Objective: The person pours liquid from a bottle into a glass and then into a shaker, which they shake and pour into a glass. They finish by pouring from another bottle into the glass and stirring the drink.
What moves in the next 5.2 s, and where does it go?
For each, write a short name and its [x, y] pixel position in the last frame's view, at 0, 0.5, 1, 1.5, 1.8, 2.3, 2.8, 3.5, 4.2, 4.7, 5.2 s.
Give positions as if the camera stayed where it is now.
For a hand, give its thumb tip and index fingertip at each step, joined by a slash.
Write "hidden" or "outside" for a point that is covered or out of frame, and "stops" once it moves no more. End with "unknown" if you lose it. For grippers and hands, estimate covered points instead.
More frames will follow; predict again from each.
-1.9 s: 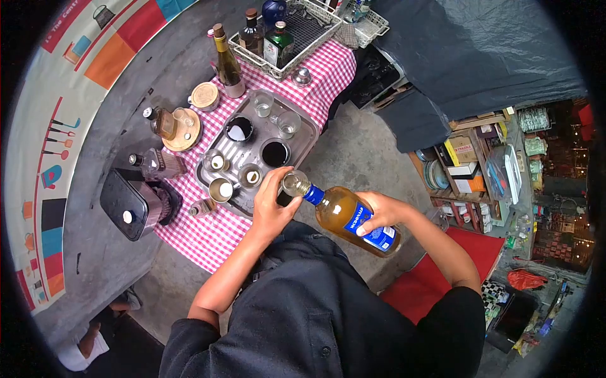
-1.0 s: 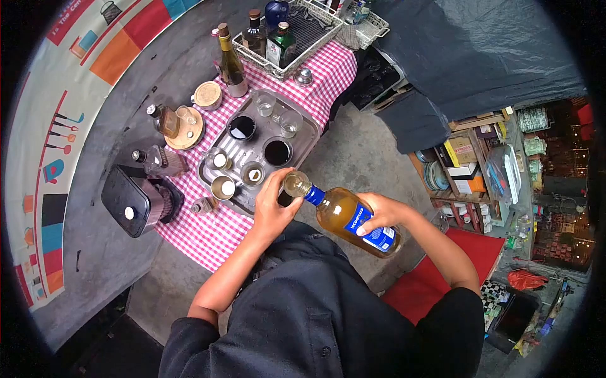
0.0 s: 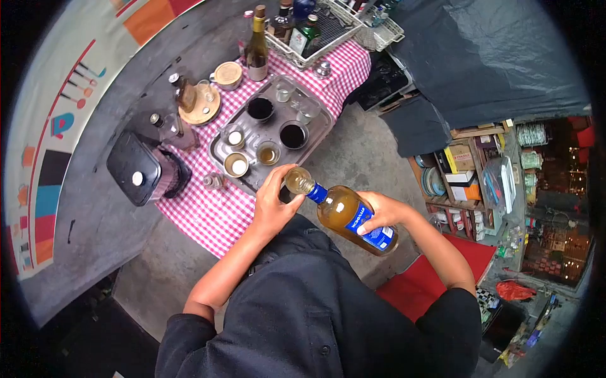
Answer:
liquor bottle with blue label: [353, 217] [305, 241] [237, 261] [187, 235] [178, 216] [188, 216] stops
clear shot glass: [297, 180] [240, 212] [184, 249] [152, 273] [154, 276] [153, 266] [177, 251] [237, 187] [233, 170] [233, 192] [214, 244]
left hand: [301, 193]/[294, 166] [247, 222]/[231, 200] [197, 256]/[173, 239] [162, 272]/[142, 267] [164, 275]/[144, 270] [165, 266]/[144, 259] [188, 254]/[166, 240] [248, 188]/[228, 181] [242, 167]/[225, 167] [245, 189]/[223, 185] [223, 242]/[204, 242]
right hand: [357, 236]/[340, 205] [310, 260]/[293, 225] [257, 283]/[229, 240] [196, 254]/[186, 218] [183, 234]/[181, 199] [192, 233]/[186, 199] [249, 198]/[242, 170] [273, 167]/[254, 137] [271, 167]/[253, 140] [272, 159]/[257, 130] [253, 213]/[236, 197]

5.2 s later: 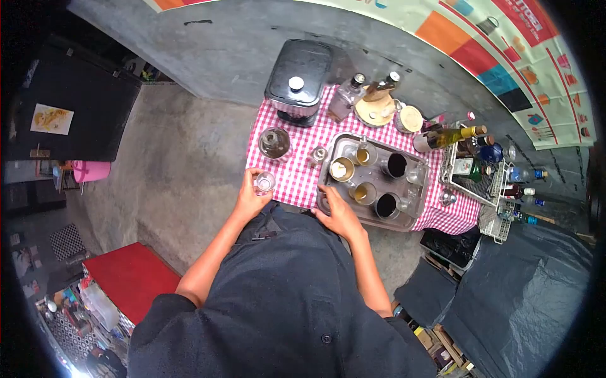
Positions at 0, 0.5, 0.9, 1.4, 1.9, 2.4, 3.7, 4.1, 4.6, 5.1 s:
liquor bottle with blue label: [275, 144] [275, 144] [275, 145] [271, 149] [276, 186] [306, 217] [346, 241] [345, 247] [346, 251] [349, 255]
clear shot glass: [264, 182] [237, 148] [218, 143] [216, 134] [245, 140] [284, 159] [327, 186] [326, 191] [328, 197] [330, 202]
left hand: [270, 190]/[261, 172] [243, 157]/[237, 138] [223, 152]/[219, 132] [221, 144]/[218, 124] [246, 151]/[249, 130] [281, 171]/[290, 148] [327, 200]/[332, 176] [326, 206]/[332, 182] [328, 211]/[334, 188] [328, 214]/[335, 191]
right hand: [315, 209]/[321, 187] [263, 153]/[281, 114] [260, 140]/[268, 126] [267, 136]/[269, 131] [254, 165]/[257, 164] [274, 189]/[287, 191] [320, 201]/[322, 217] [319, 207]/[322, 223] [321, 213]/[324, 231] [322, 217]/[326, 234]

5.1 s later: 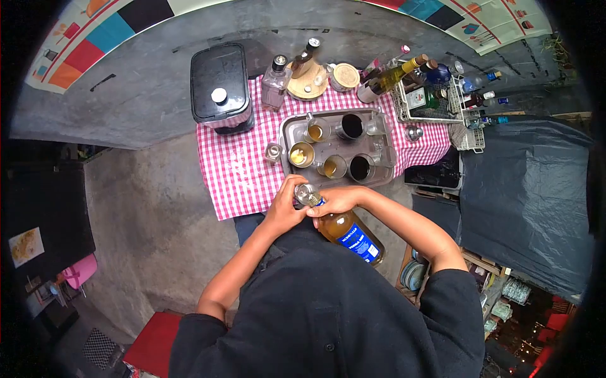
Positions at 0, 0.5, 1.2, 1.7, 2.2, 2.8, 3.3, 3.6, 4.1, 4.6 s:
liquor bottle with blue label: [347, 233] [348, 235] [346, 236] [327, 241] [289, 245] [242, 207] [226, 166] [222, 161] stops
clear shot glass: [305, 194] [306, 196] [304, 197] [283, 198] [244, 200] [189, 194] [165, 196] [162, 184] [176, 183] [255, 187]
left hand: [309, 206]/[305, 182] [310, 208]/[307, 185] [308, 208]/[305, 185] [287, 210]/[284, 186] [249, 211]/[245, 188] [199, 206]/[187, 179] [177, 205]/[163, 184] [175, 194]/[160, 172] [188, 191]/[170, 168] [266, 199]/[253, 172]
right hand: [305, 213]/[317, 225] [307, 215]/[317, 227] [305, 220]/[315, 228] [279, 219]/[291, 229] [235, 223]/[253, 231] [206, 213]/[221, 199] [201, 170]/[211, 152] [200, 168]/[210, 141] [224, 180]/[224, 136] [334, 183]/[343, 143]

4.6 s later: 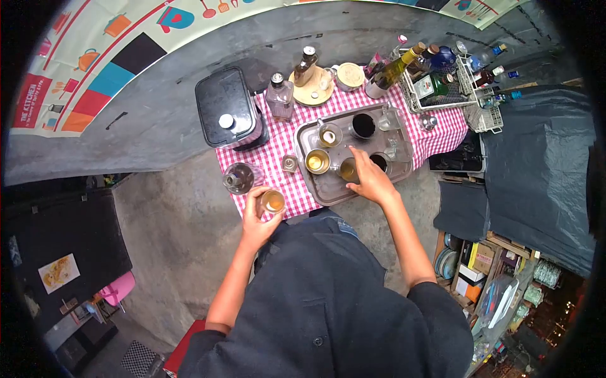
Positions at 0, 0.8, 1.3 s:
clear shot glass: [273, 201] [312, 173] [314, 170]
left hand: [284, 211]/[269, 188] [321, 175]/[306, 167] [325, 174]/[307, 168]

